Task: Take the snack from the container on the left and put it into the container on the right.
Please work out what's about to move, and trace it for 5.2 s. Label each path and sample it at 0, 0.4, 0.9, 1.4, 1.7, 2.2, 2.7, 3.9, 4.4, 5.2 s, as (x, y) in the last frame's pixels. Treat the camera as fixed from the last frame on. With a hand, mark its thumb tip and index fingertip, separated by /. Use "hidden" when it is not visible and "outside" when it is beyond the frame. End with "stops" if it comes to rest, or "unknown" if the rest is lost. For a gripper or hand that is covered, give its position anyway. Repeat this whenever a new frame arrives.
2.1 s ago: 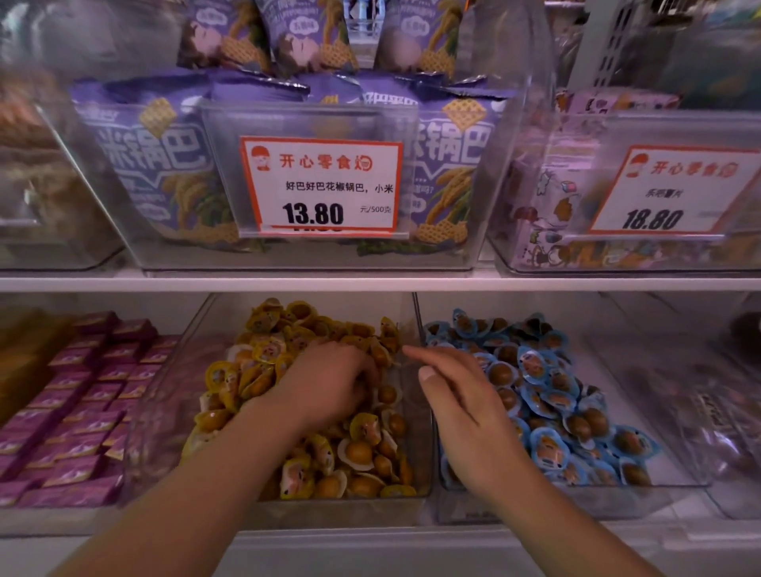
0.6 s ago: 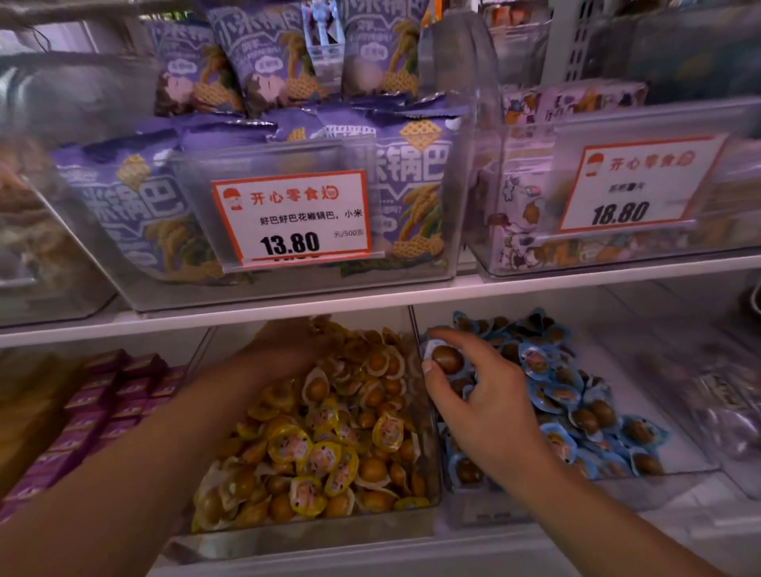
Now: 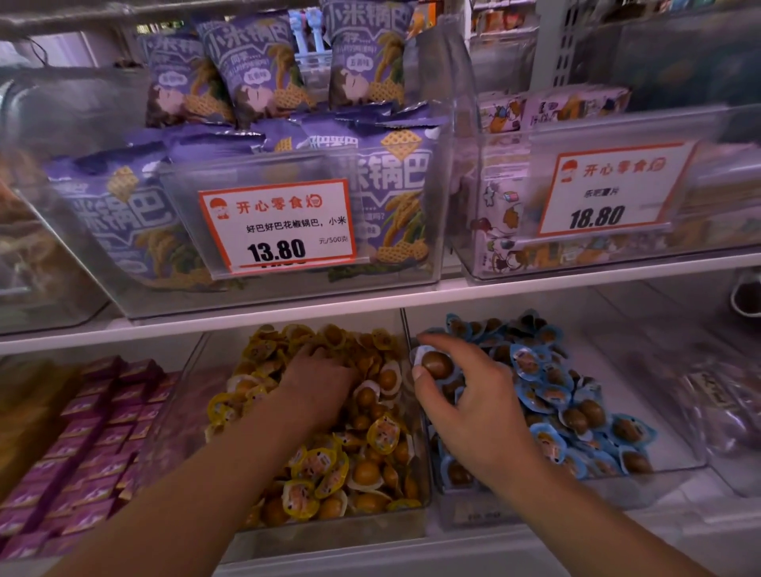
blue-wrapped egg snack: hidden (334, 404) (318, 369) (363, 374) hidden hidden hidden hidden hidden hidden
blue-wrapped egg snack: hidden hidden hidden hidden hidden hidden hidden (390, 418) (355, 413) hidden
left hand: (342, 409)/(349, 383) (331, 387)/(337, 381) (304, 371)/(306, 358) (291, 378)/(291, 365) (329, 416)/(339, 387) (398, 505)/(411, 398) (373, 431)/(380, 375) (393, 450)/(379, 435) (323, 411)/(357, 440) (182, 443)/(167, 402)
right hand: (418, 368)/(416, 336) (418, 370)/(416, 339) (409, 366)/(403, 337) (343, 378)/(345, 378) (491, 355)/(499, 327) (394, 392)/(391, 343) (398, 396)/(393, 343) (398, 396)/(392, 343) (357, 430)/(351, 383) (209, 498)/(245, 394)

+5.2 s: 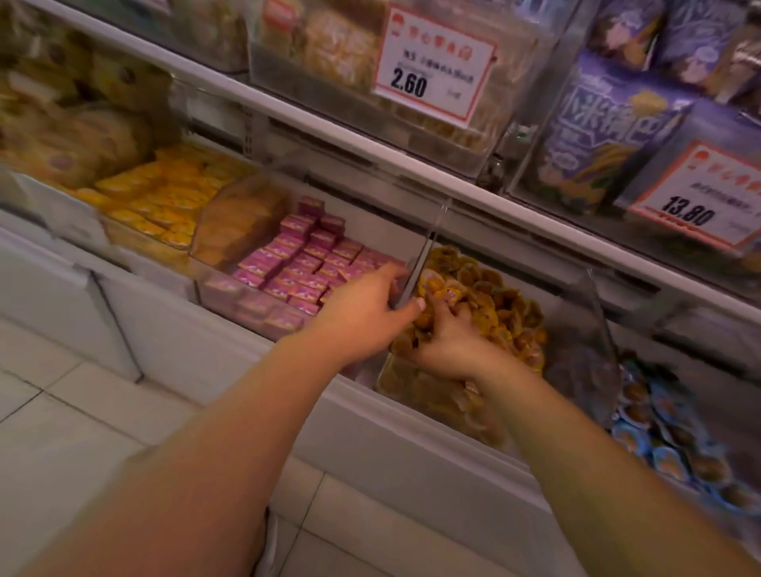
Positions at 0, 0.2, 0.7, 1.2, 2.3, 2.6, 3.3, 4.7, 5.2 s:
blue-wrapped egg snack: hidden hidden hidden (445, 337) (467, 340) (524, 330) hidden hidden hidden
blue-wrapped egg snack: hidden hidden hidden hidden hidden hidden (467, 320) (587, 353) hidden
left hand: (423, 299)/(407, 263) (421, 300)/(404, 265) (421, 295)/(413, 259) (422, 295)/(415, 258) (435, 271)/(447, 258) (455, 361)/(469, 335) (469, 311)/(465, 308) (598, 365)/(590, 297) (512, 327)/(523, 320)
right hand: (391, 347)/(431, 290) (417, 353)/(449, 292) (429, 344)/(436, 304) (504, 340)/(507, 317) (453, 355)/(448, 351) (505, 334)/(495, 333) (472, 356)/(468, 350) (582, 313)/(573, 312) (692, 330)/(688, 322)

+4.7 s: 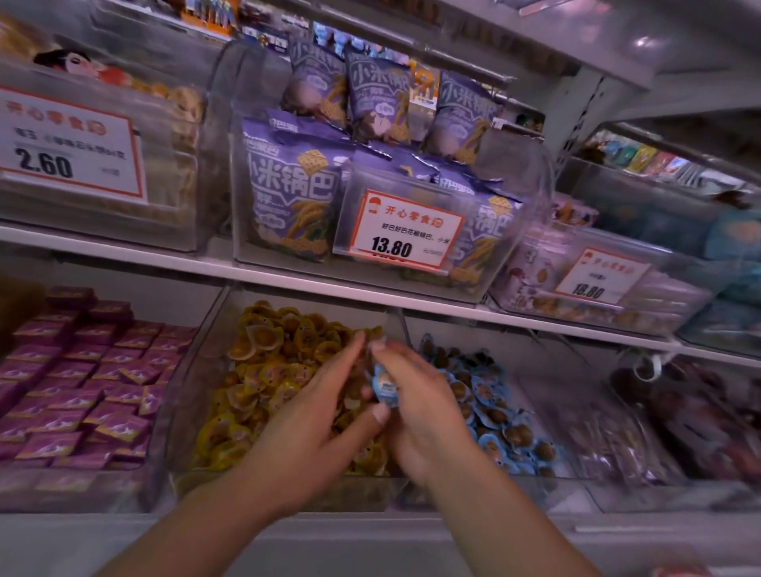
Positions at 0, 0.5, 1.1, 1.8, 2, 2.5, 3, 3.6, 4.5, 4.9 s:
left hand: (381, 404)/(367, 334) (308, 384)/(324, 370) (203, 354)/(208, 327) (207, 348)/(215, 318) (206, 349)/(215, 318) (206, 349)/(216, 316) (207, 350)/(215, 319) (207, 354)/(223, 331) stops
right hand: (370, 349)/(366, 348) (475, 326)/(470, 321) (228, 388)/(233, 341) (238, 380)/(240, 359) (237, 389)/(238, 354) (255, 403)/(222, 391) (281, 364)/(262, 371) (251, 374)/(252, 372) (256, 363)/(245, 364) (223, 389)/(232, 393)

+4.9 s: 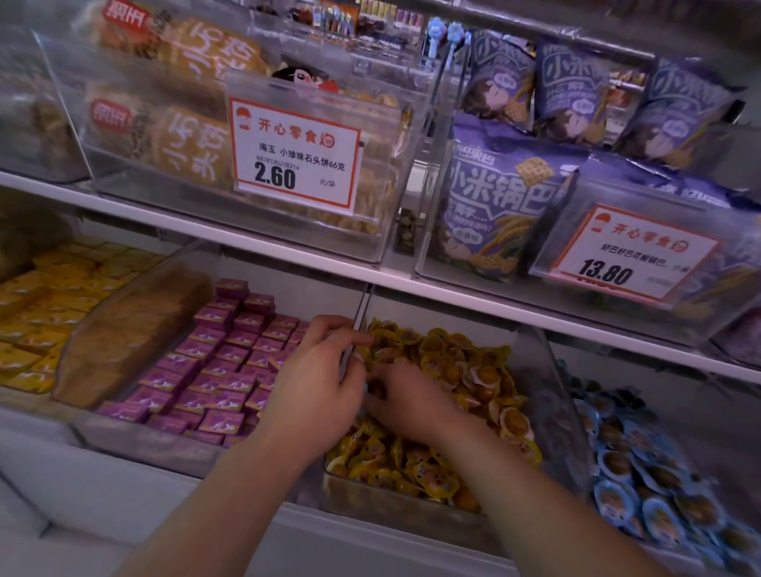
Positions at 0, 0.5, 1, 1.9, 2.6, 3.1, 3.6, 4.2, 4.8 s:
blue-wrapped egg snack: hidden (463, 377) (655, 458) hidden hidden hidden hidden hidden hidden
blue-wrapped egg snack: hidden hidden hidden hidden (448, 380) (409, 386) (412, 426) (399, 407) (399, 402)
left hand: (356, 355)/(371, 340) (387, 368)/(401, 346) (456, 447)/(447, 416) (442, 491)/(416, 455) (426, 386)/(420, 387) (428, 395)/(418, 388) (426, 433)/(424, 422) (413, 414)/(424, 400) (412, 412)/(426, 398)
right hand: (357, 392)/(361, 395) (455, 354)/(450, 372) (673, 430)/(655, 434) (401, 429)/(395, 405) (441, 412)/(427, 371) (448, 385)/(428, 360) (376, 383)/(385, 380) (381, 376)/(390, 338) (370, 370)/(365, 363)

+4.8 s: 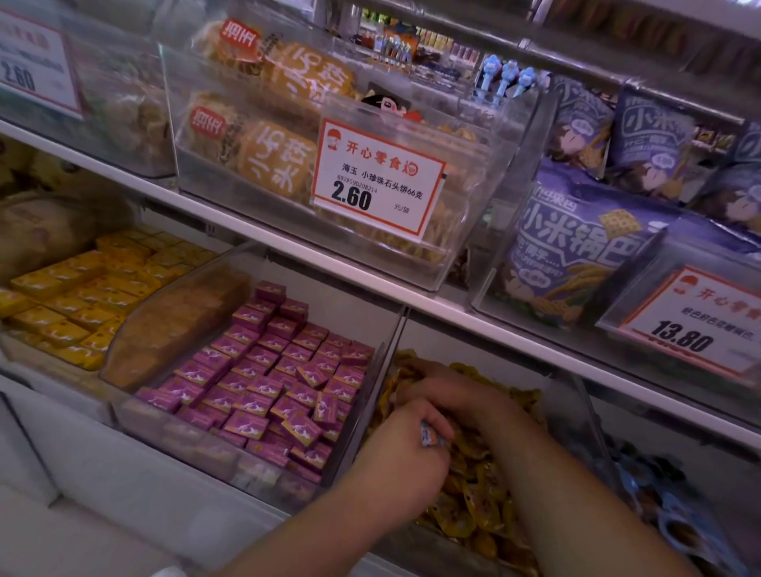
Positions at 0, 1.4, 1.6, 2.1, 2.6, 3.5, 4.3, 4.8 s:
blue-wrapped egg snack: hidden (480, 515) (480, 509) (496, 423) (555, 474) hidden hidden hidden
blue-wrapped egg snack: hidden hidden hidden hidden hidden (454, 473) (454, 432) hidden
left hand: (441, 448)/(458, 435) (476, 455)/(460, 456) (508, 542)/(478, 482) (513, 429)/(509, 409) (583, 498)/(552, 409) (387, 422)/(408, 396) (382, 416)/(405, 396) (383, 416)/(409, 398)
right hand: (397, 395)/(392, 386) (541, 500)/(519, 466) (523, 531)/(516, 490) (581, 444)/(564, 443) (557, 420)/(543, 432) (478, 452)/(462, 403) (446, 454)/(438, 435) (434, 414)/(438, 417)

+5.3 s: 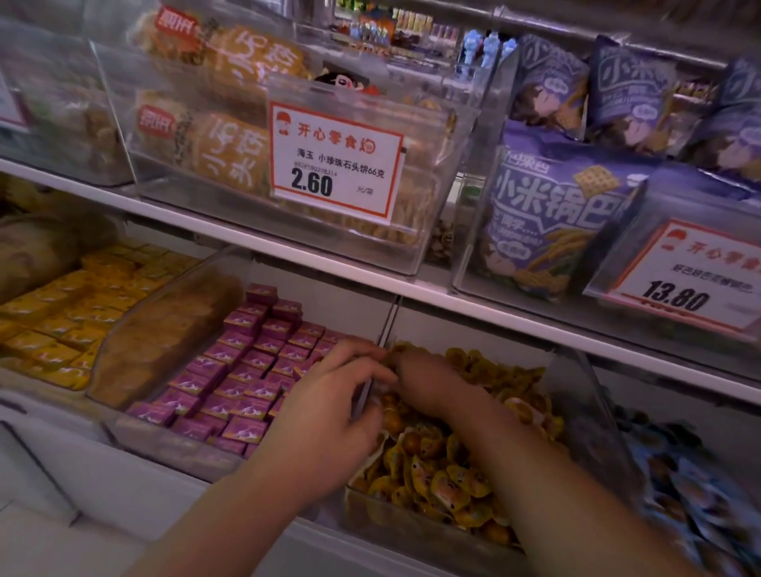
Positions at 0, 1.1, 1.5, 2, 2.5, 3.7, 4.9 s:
blue-wrapped egg snack: hidden (504, 456) (548, 469) hidden hidden hidden hidden
blue-wrapped egg snack: hidden (468, 414) (526, 427) hidden hidden hidden hidden
left hand: (380, 401)/(400, 384) (484, 424)/(497, 401) (559, 439)/(546, 387) (476, 453)/(459, 420) (452, 474)/(434, 457) (452, 472)/(444, 430) (451, 483)/(439, 450)
right hand: (379, 381)/(383, 372) (494, 408)/(476, 413) (531, 394)/(504, 397) (687, 436)/(676, 403) (420, 421)/(411, 390) (428, 360)/(425, 360) (407, 422)/(406, 409)

